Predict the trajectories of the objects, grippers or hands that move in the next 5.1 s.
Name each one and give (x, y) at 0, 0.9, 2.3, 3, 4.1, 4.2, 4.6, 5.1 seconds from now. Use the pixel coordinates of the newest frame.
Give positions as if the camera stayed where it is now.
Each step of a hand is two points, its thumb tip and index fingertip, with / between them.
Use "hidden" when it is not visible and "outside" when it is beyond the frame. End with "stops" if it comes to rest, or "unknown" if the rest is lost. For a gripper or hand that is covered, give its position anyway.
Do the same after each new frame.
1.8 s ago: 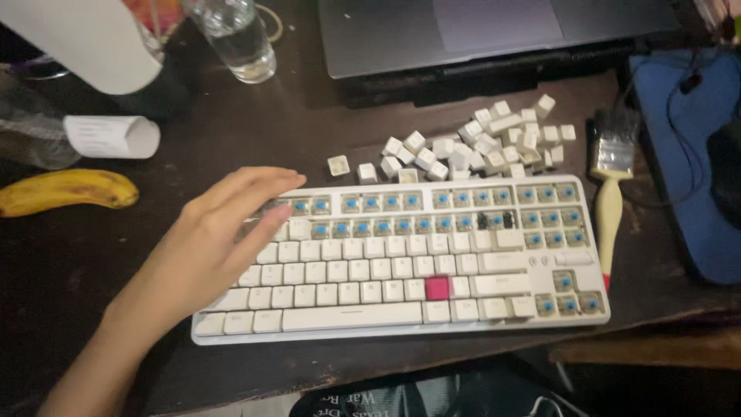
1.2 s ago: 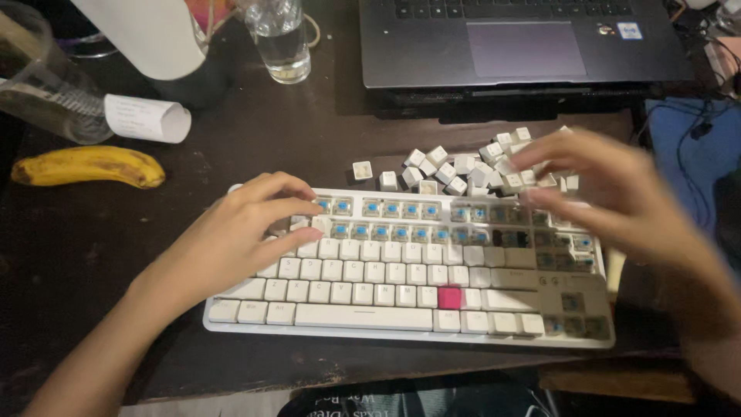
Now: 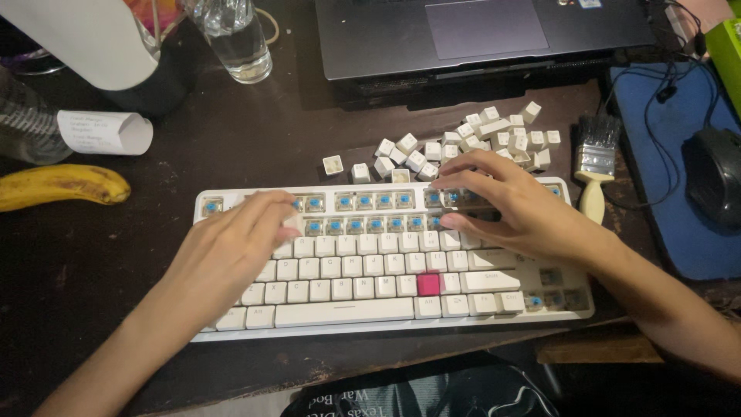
white mechanical keyboard: (388, 258) (388, 258) (388, 258) (388, 258) (384, 257) (385, 255) (418, 260) (426, 256)
white keycap: (292, 224) (341, 124) stops
left hand: (293, 240)/(287, 212) (322, 210)/(326, 175) (270, 255)/(275, 219) (269, 240)/(265, 217) (187, 211)/(183, 207) (193, 212)/(188, 212) (254, 224)/(231, 200) (293, 248)/(296, 203)
right hand: (443, 230)/(432, 193) (447, 227)/(436, 192) (450, 229)/(442, 193) (452, 229)/(443, 193) (457, 222)/(448, 190) (455, 220)/(445, 189) (459, 196)/(453, 170) (500, 158)/(501, 134)

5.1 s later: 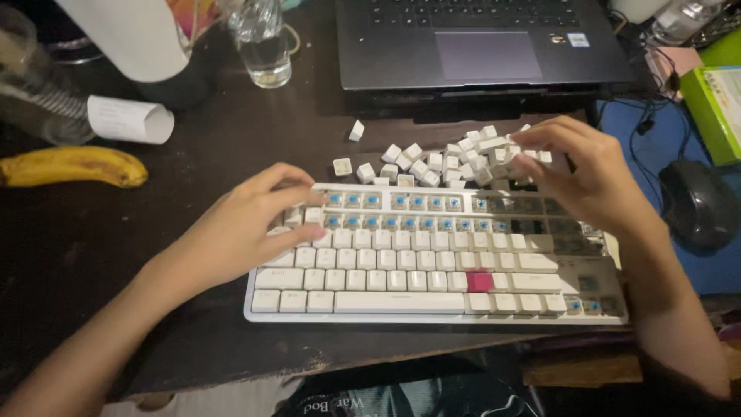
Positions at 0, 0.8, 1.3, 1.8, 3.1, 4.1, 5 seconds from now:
white keycap: (314, 215) (317, 186) (378, 123) stops
white keycap: (294, 215) (294, 215) (294, 215) (294, 215) (346, 163) hidden hidden
white keycap: (229, 219) (229, 219) (229, 219) (229, 219) hidden (280, 208) (300, 161)
left hand: (322, 233)/(324, 193) (321, 199)/(320, 179) (352, 181)/(363, 144) (285, 231)/(290, 206) (348, 173)/(352, 147) (279, 225)/(288, 200) (301, 179)/(301, 142)
right hand: (513, 165)/(514, 143) (508, 176)/(506, 157) (503, 180)/(506, 159) (501, 183)/(501, 159) (494, 189)/(493, 168) (497, 186)/(497, 162) (499, 184)/(498, 161)

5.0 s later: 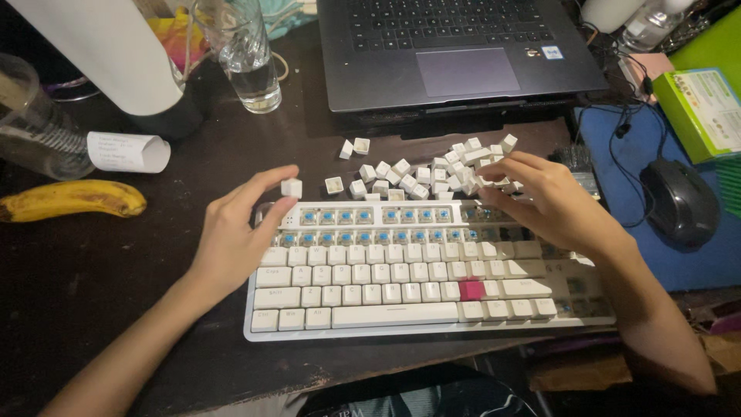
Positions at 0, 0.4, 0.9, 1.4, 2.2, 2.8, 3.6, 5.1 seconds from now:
white keycap: (292, 188) (313, 192) stops
left hand: (293, 205)/(292, 169) (313, 227)/(317, 191) (317, 238)/(327, 216) (316, 238)/(326, 219) (314, 236)/(326, 220) (314, 237)/(327, 220) (313, 237)/(326, 220) (288, 255)/(294, 233)
right hand: (485, 198)/(482, 175) (664, 161)/(697, 142) (660, 207)/(688, 183) (660, 207)/(689, 185) (662, 207)/(689, 187) (662, 208)/(689, 186) (661, 208)/(688, 187) (662, 201)/(699, 180)

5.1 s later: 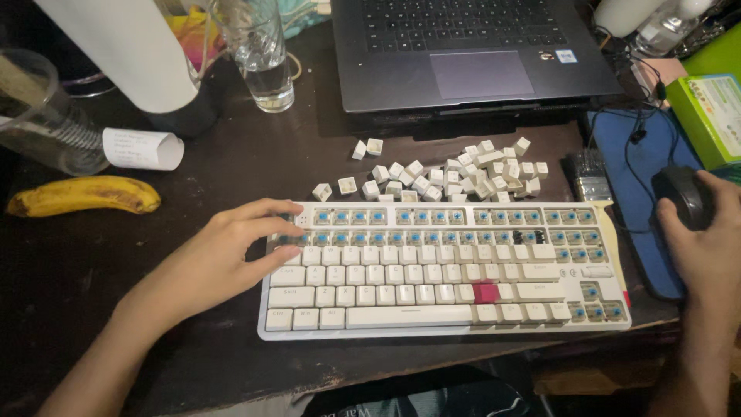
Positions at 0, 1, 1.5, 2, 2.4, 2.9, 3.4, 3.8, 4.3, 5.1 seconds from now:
left hand: (298, 254)/(303, 232) (290, 236)/(294, 220) (285, 232)/(290, 212) (286, 233)/(291, 210) (281, 233)/(291, 211) (275, 236)/(291, 211) stops

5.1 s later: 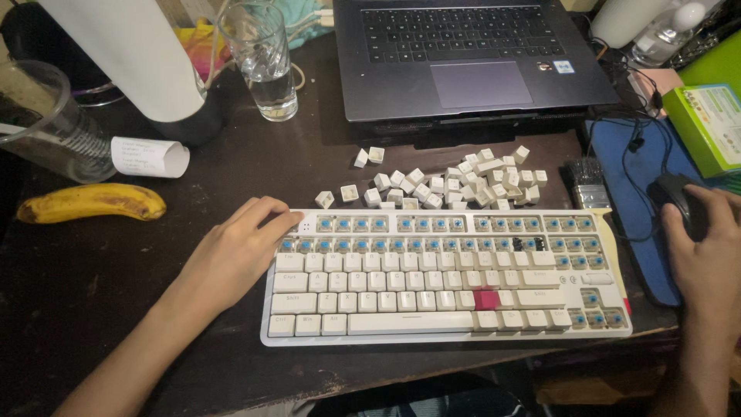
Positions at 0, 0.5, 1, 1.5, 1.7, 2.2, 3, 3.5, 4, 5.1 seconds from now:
wider white keycap: (543, 258) (543, 258) (543, 258) (543, 258) (543, 258) (542, 257) (516, 165) hidden hidden hidden
left hand: (276, 242)/(292, 217) (277, 242)/(293, 217) (278, 241)/(294, 218) (297, 242)/(298, 230) (296, 246)/(297, 233) (294, 236)/(295, 229) stops
right hand: (670, 214)/(694, 200) (670, 213)/(693, 200) (670, 206)/(707, 187) (525, 242)/(520, 221) (522, 261)/(515, 241) (541, 278)/(531, 249) (521, 183)/(515, 164) (569, 233)/(556, 213) (518, 279)/(507, 247) (545, 269)/(526, 244)

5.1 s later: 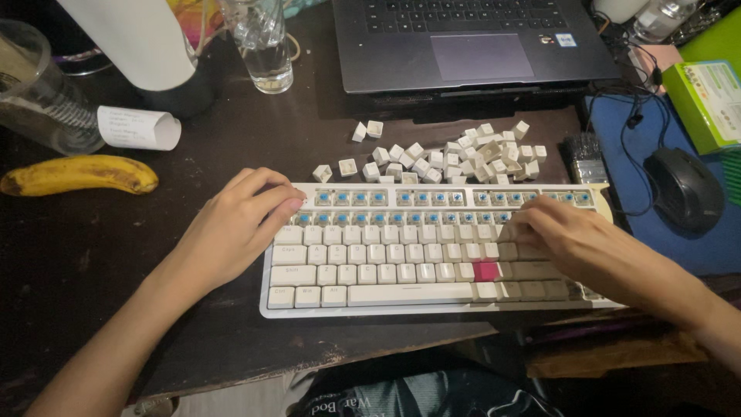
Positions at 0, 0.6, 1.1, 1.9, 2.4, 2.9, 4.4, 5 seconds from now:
white keycap: (520, 232) (504, 149) hidden hidden hidden hidden hidden hidden
white keycap: (502, 233) (502, 233) (502, 233) (502, 233) (502, 231) (498, 154) hidden hidden
right hand: (543, 243)/(525, 218) (506, 161)/(502, 139) (523, 202)/(511, 180) (502, 250)/(495, 225) (517, 244)/(511, 227) (497, 172)/(492, 146) (490, 255)/(478, 228) (492, 245)/(485, 229)

